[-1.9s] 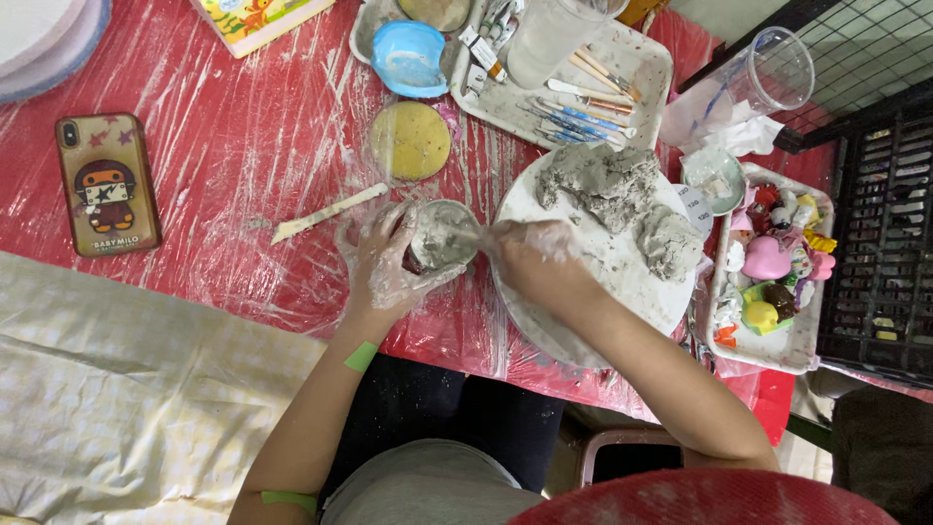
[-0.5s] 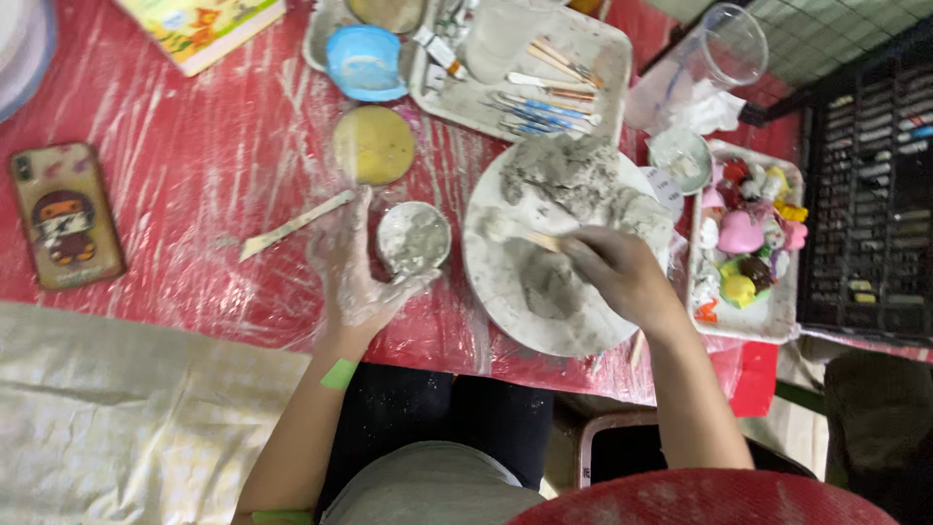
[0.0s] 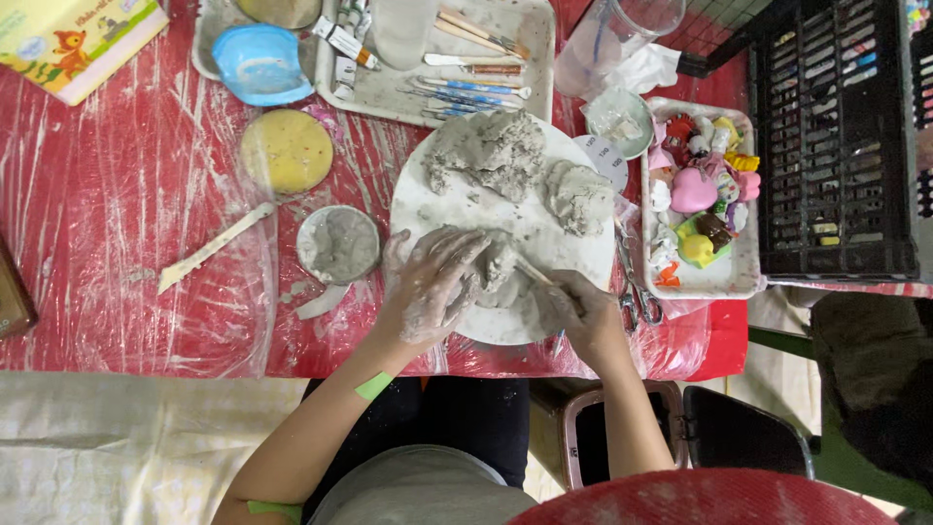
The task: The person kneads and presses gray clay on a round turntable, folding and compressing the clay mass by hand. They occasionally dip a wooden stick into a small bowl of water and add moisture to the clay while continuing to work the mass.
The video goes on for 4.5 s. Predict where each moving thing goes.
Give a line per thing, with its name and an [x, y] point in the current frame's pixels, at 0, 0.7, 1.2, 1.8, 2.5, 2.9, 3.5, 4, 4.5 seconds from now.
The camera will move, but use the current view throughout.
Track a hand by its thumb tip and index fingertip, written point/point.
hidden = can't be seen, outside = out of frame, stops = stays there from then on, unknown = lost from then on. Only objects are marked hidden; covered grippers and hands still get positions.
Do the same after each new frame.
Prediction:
wooden stick with clay-coated tip: [531, 271] [571, 282] [503, 257] [386, 218] [383, 221] [373, 231] [393, 230] [382, 213] [398, 228]
left hand: [471, 290]/[484, 240] [482, 296]/[488, 254] [406, 298]/[390, 247] [384, 268]/[321, 200] [384, 268]/[335, 203] [387, 267]/[332, 203] [390, 263]/[337, 200] [393, 271]/[347, 201] [395, 272]/[344, 198]
right hand: [556, 296]/[554, 281] [585, 304]/[587, 293] [526, 278]/[522, 255] [420, 227]/[384, 209] [426, 235]/[391, 219] [388, 235]/[356, 229] [428, 236]/[399, 217] [432, 201]/[381, 192] [440, 230]/[400, 210]

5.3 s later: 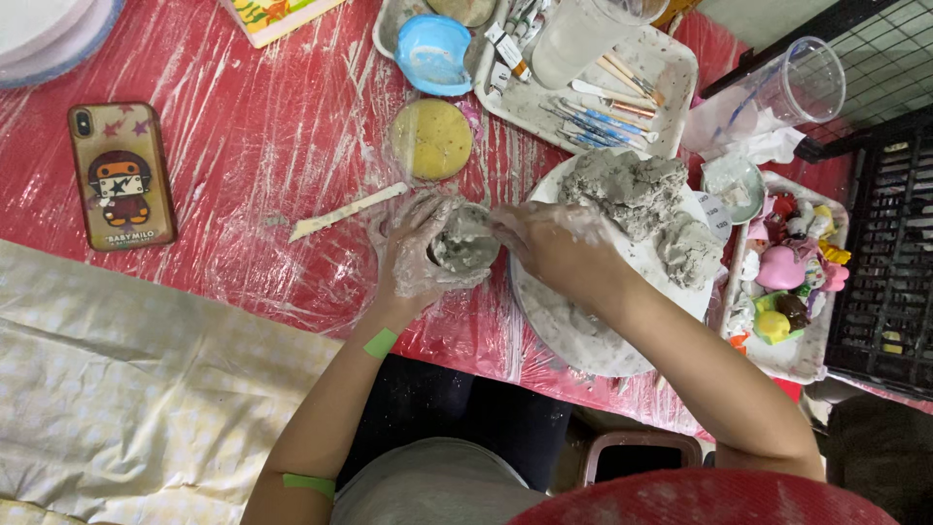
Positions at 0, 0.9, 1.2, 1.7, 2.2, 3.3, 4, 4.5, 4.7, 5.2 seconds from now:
wooden stick with clay-coated tip: [488, 220] [496, 235] [511, 247] [497, 240] [487, 222] [499, 228] [491, 213] [490, 210] stops
left hand: [482, 281]/[458, 202] [480, 276]/[453, 196] [481, 274]/[458, 201] [479, 273]/[454, 201] [480, 271]/[454, 199] [476, 272]/[445, 197] [446, 299]/[404, 201] [467, 302]/[418, 225] [467, 306]/[427, 233] [499, 312]/[448, 247]
right hand: [515, 240]/[493, 212] [539, 243]/[489, 214] [527, 249]/[530, 240] [501, 250]/[496, 239] [491, 231]/[489, 222] [508, 230]/[509, 228] [510, 218]/[500, 199] [515, 209]/[501, 195] [516, 212]/[497, 199] [508, 209]/[501, 196]

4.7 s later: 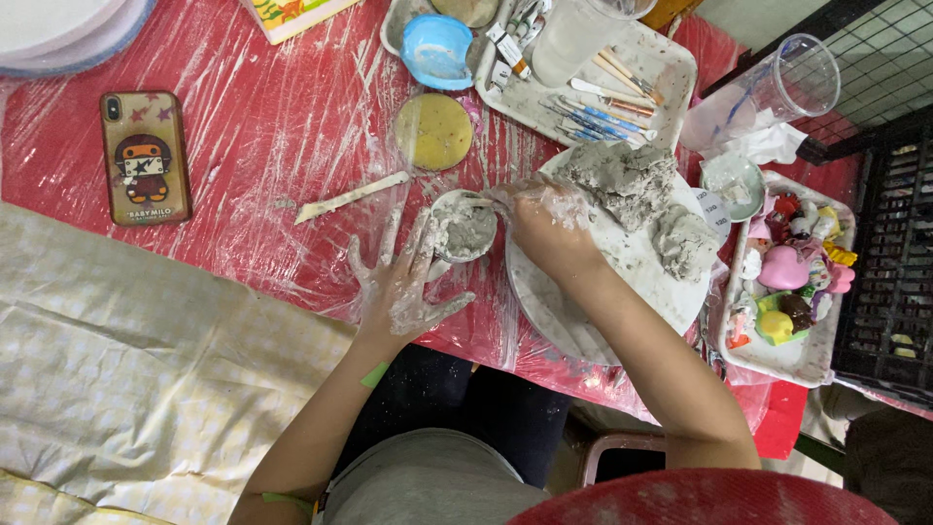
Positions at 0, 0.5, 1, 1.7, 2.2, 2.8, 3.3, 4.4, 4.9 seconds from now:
wooden stick with clay-coated tip: [488, 203] [484, 204] [491, 206] [517, 223] stops
soft wet gray clay lump: [587, 299] [587, 299] [587, 299] [587, 299] [587, 299] [576, 294] [571, 292] stops
left hand: [468, 299]/[430, 225] [500, 307]/[451, 241] [410, 260]/[409, 206] [568, 359]/[561, 279] [539, 344]/[546, 270] [547, 331]/[570, 265] [548, 336]/[563, 246] [546, 336]/[562, 246] [551, 344]/[564, 247]
right hand: [518, 208]/[500, 195] [510, 205]/[504, 192] [509, 215]/[492, 182] [653, 325]/[659, 312] [602, 323]/[619, 296] [592, 279]/[588, 260] [592, 278]/[584, 266] [611, 298]/[582, 262] [598, 321]/[570, 309]

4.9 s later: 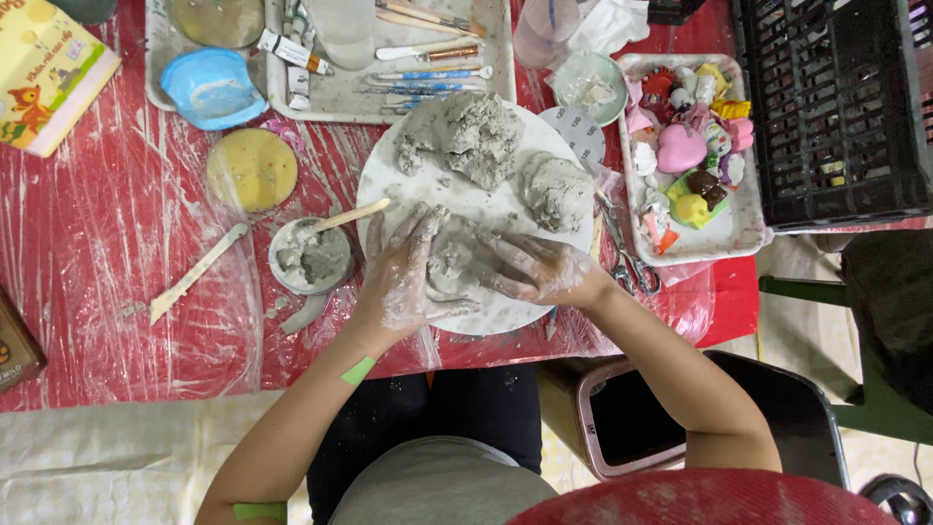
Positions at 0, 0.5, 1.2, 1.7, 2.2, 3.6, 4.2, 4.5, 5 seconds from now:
soft wet gray clay lump: [458, 257] [462, 259] [465, 260] [467, 262] [469, 265] [464, 247] [463, 247] [464, 243] [481, 252]
left hand: [471, 308]/[436, 211] [478, 330]/[436, 218] [483, 317]/[433, 216] [492, 315]/[434, 223] [490, 312]/[434, 226] [460, 284]/[429, 219] [461, 284]/[434, 223] [450, 269]/[442, 229] [442, 284]/[466, 252]
right hand: [520, 264]/[479, 267] [506, 255]/[457, 256] [484, 288]/[455, 287] [492, 269]/[452, 298] [465, 297]/[461, 258] [489, 273]/[457, 214] [500, 275]/[489, 209] [481, 265]/[483, 219] [503, 289]/[493, 220]

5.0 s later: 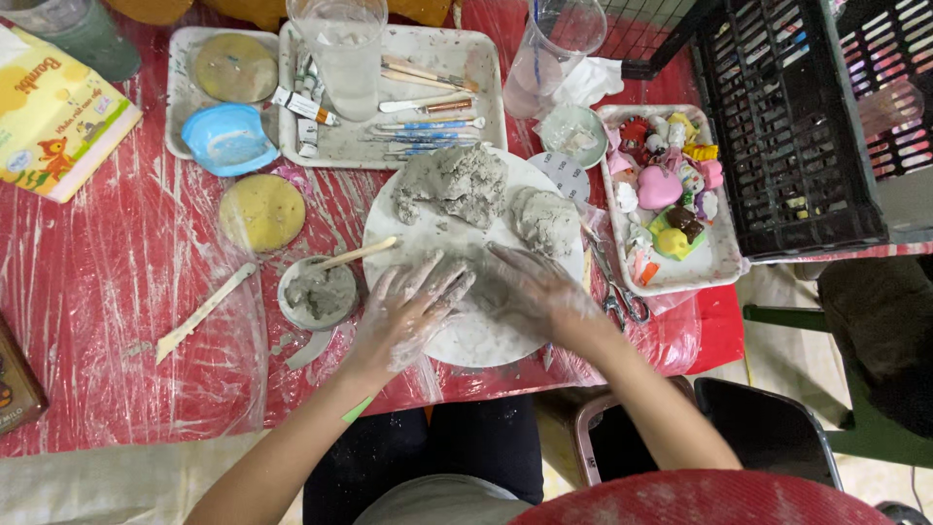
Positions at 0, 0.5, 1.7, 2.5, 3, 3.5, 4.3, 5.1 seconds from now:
soft wet gray clay lump: [478, 286] [462, 283] [458, 279] [460, 283] [450, 273] [472, 274] [458, 276] [447, 272]
left hand: [440, 318]/[464, 286] [439, 305]/[449, 268] [436, 298]/[438, 262] [434, 323]/[452, 300] [437, 293]/[437, 258] [448, 315]/[432, 241] [430, 290]/[448, 233] [428, 296]/[442, 249]
right hand: [499, 321]/[488, 255] [482, 315]/[464, 266] [473, 302]/[463, 252] [483, 309]/[473, 266] [474, 298]/[465, 257] [478, 287]/[492, 262] [478, 296]/[474, 248] [463, 301]/[470, 252]

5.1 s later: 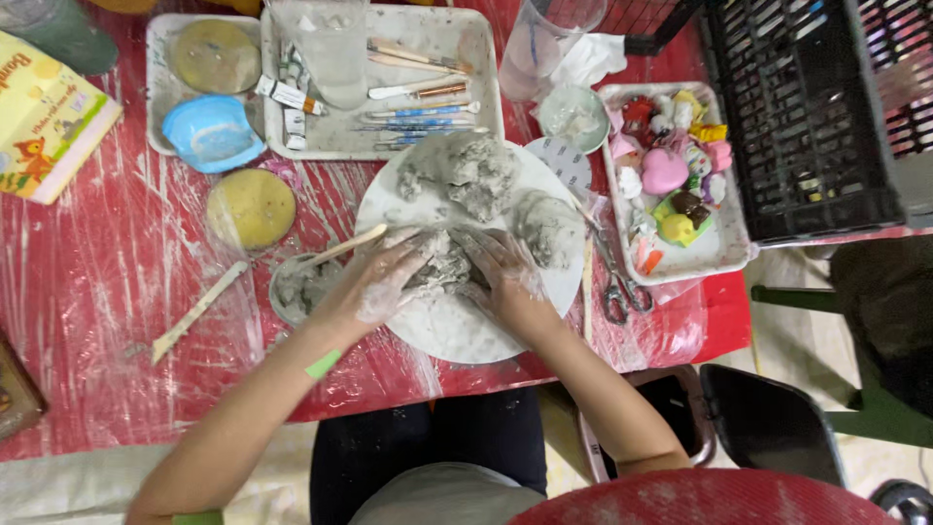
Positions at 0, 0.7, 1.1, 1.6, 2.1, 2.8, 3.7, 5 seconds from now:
soft wet gray clay lump: [445, 262] [460, 264] [468, 267] [461, 270] [465, 268] [460, 267] [442, 267] [471, 269]
left hand: [426, 288]/[439, 240] [433, 286]/[436, 238] [447, 279]/[462, 256] [443, 301]/[463, 273] [441, 286]/[452, 249] [453, 291]/[437, 247] [412, 309]/[399, 247] [476, 293]/[476, 250]
right hand: [463, 292]/[468, 241] [490, 278]/[475, 243] [478, 292]/[473, 233] [477, 288]/[481, 249] [473, 290]/[480, 253] [484, 274]/[476, 233] [472, 285]/[481, 221] [593, 250]/[559, 185]

